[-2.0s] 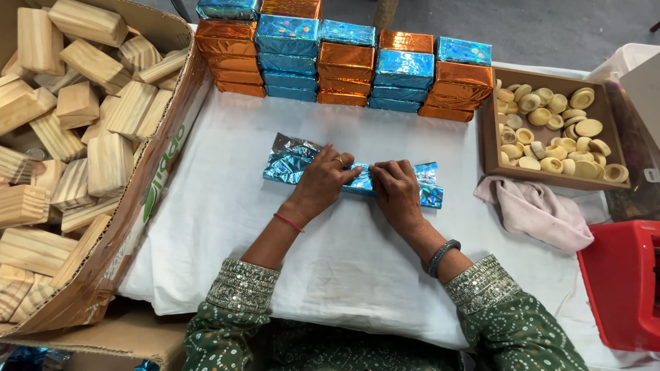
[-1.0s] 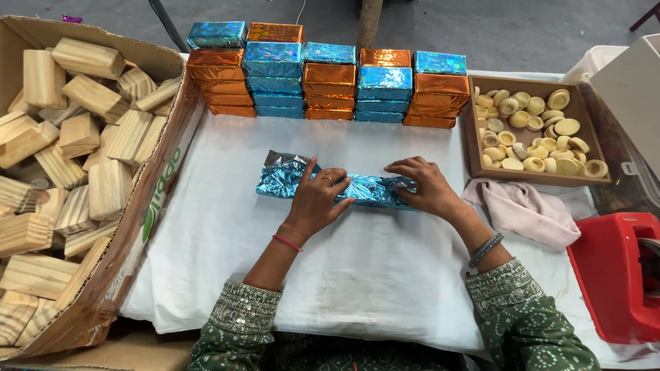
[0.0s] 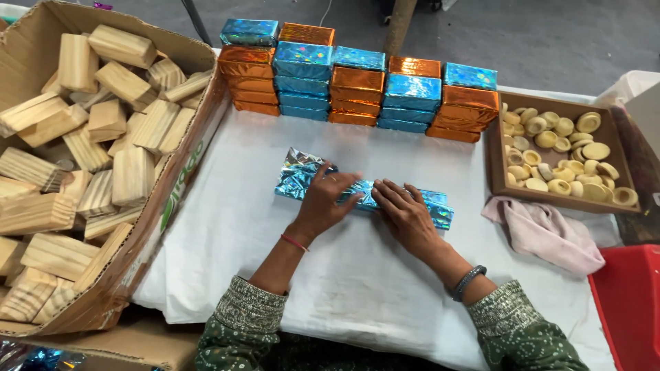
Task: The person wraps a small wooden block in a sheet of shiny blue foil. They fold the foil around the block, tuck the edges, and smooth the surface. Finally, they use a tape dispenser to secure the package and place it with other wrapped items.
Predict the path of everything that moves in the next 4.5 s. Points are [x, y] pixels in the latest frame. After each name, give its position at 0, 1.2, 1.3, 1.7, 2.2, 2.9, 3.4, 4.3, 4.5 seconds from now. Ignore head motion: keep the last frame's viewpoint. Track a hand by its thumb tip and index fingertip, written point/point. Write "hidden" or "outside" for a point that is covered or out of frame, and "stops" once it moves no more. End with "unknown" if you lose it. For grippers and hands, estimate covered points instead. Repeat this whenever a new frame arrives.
left hand: [364, 202]/[362, 180] [345, 193]/[350, 162] [359, 204]/[355, 171] [356, 207]/[350, 186] [347, 197]/[343, 177] [314, 178]/[305, 163] [348, 213]/[352, 184] [377, 211]/[373, 184] [392, 206]/[393, 182]
right hand: [381, 212]/[373, 190] [382, 211]/[376, 190] [384, 210]/[377, 190] [383, 213]/[375, 190] [359, 209]/[351, 179] [359, 210]/[348, 192] [361, 213]/[354, 189] [450, 217]/[430, 194] [455, 206]/[447, 181]

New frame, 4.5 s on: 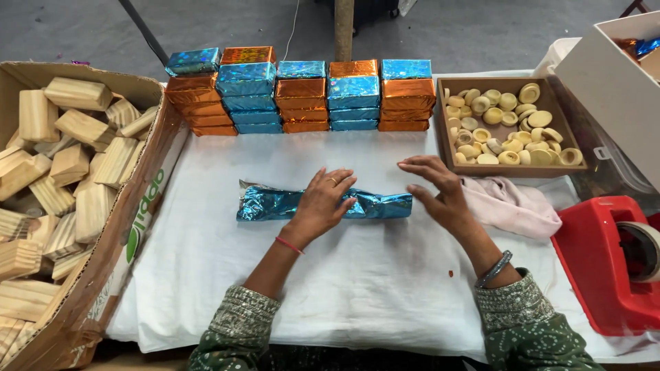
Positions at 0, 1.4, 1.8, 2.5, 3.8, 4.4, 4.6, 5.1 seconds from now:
left hand: [356, 201]/[353, 178] [355, 198]/[360, 187] [357, 198]/[362, 190] stops
right hand: [410, 190]/[398, 168] [372, 205]/[368, 192] [376, 206]/[370, 193] [368, 206]/[370, 199] [397, 197]/[394, 187] [390, 210]/[388, 190] [392, 199]/[395, 192] [385, 195]/[387, 192]

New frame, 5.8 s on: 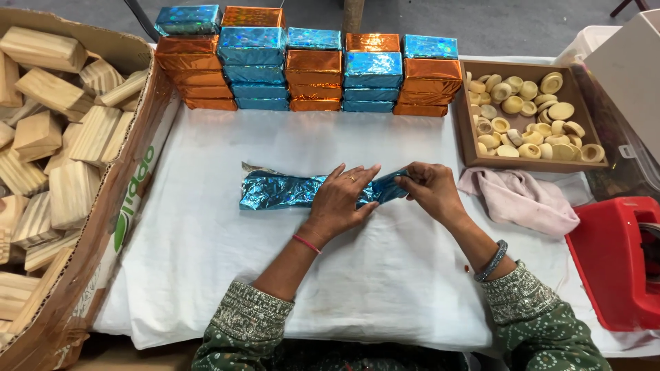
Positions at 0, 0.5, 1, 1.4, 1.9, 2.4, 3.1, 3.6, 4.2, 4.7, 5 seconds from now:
block wrapped in shiny blue foil: [330, 191] [331, 191] [329, 193] [321, 194] [319, 191] [322, 192] [323, 193] [318, 193] [313, 194] stops
left hand: [378, 207]/[378, 168] [378, 208]/[375, 175] [364, 193]/[369, 181] [360, 197]/[361, 190] [378, 200]/[356, 182] [365, 187]/[356, 182] [360, 183]/[353, 190] [352, 180]/[346, 191] [345, 180]/[339, 177] [352, 202]/[347, 174] [347, 207]/[337, 176]
right hand: [396, 178]/[397, 178] [391, 175]/[394, 177] [388, 174]/[391, 175] [368, 178]/[370, 176] [362, 175]/[365, 174] [378, 177]/[374, 173] [376, 211]/[379, 176] [367, 204]/[360, 179] [352, 216]/[350, 184] [351, 218]/[348, 186] [355, 211]/[356, 176]

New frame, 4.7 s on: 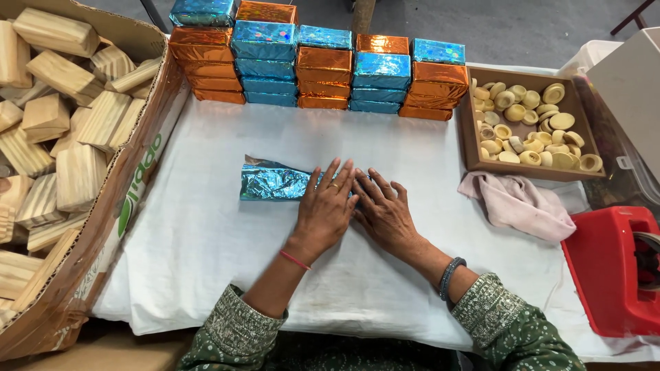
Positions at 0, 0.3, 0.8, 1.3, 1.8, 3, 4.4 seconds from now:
block wrapped in shiny blue foil: [318, 184] [316, 185] [345, 182] [345, 183] [348, 186] [341, 187] [341, 189]
left hand: [356, 197]/[352, 169] [350, 202]/[342, 171] [383, 208]/[373, 165] [383, 209]/[374, 167] [369, 200]/[368, 183] [331, 180]/[337, 178] [330, 184]/[338, 179]
right hand: [353, 213]/[352, 182] [357, 207]/[360, 172] [390, 204]/[387, 164] [385, 188]/[380, 174] [384, 183]/[379, 169] [374, 190]/[342, 164] [368, 188]/[347, 182]

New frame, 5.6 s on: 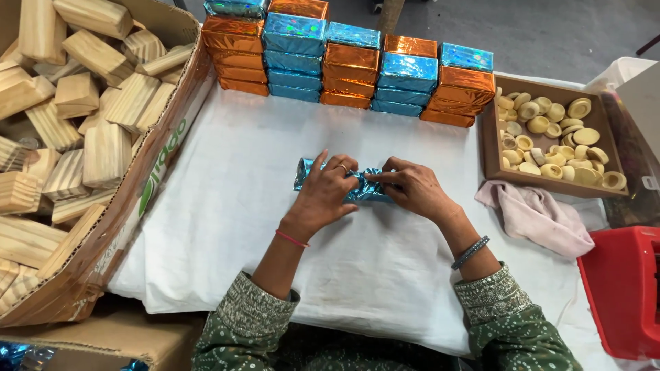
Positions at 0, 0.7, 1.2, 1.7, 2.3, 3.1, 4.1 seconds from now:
block wrapped in shiny blue foil: [359, 184] [359, 185] [362, 186] [362, 184] [362, 185] [358, 184] [381, 176]
left hand: [359, 212]/[355, 194] [351, 182]/[349, 176] [350, 185]/[352, 192] [354, 191]/[353, 184] [352, 179]/[344, 174] [327, 179]/[325, 168] [375, 159]/[386, 142]
right hand: [389, 189]/[367, 179] [387, 192]/[364, 180] [386, 192]/[367, 183] [386, 190]/[369, 181] [383, 192]/[364, 184] [380, 193]/[365, 185] [369, 192]/[379, 172]

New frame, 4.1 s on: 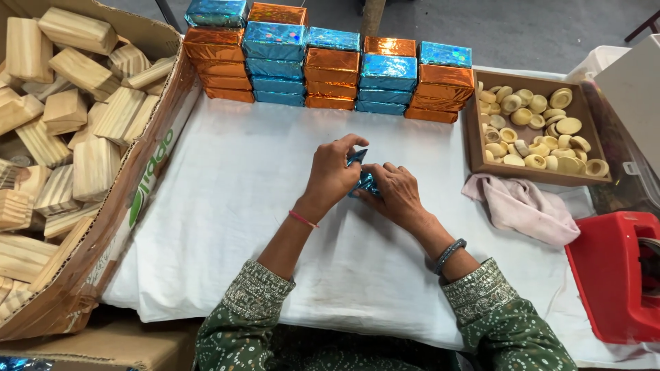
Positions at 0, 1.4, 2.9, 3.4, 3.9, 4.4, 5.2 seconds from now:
block wrapped in shiny blue foil: [364, 177] [377, 174] [383, 177] [383, 179] [380, 180] [378, 179] [386, 179]
left hand: [356, 160]/[365, 143] [375, 196]/[355, 152] [384, 178]/[363, 140] [379, 181]/[378, 149] [377, 182]/[387, 165] [378, 183]/[385, 160] [372, 180]/[369, 160]
right hand: [354, 193]/[363, 173] [379, 166]/[376, 163] [390, 159]/[391, 150] [398, 175]/[401, 174] [404, 178]/[405, 178] [387, 208]/[382, 181] [402, 207]/[391, 187]

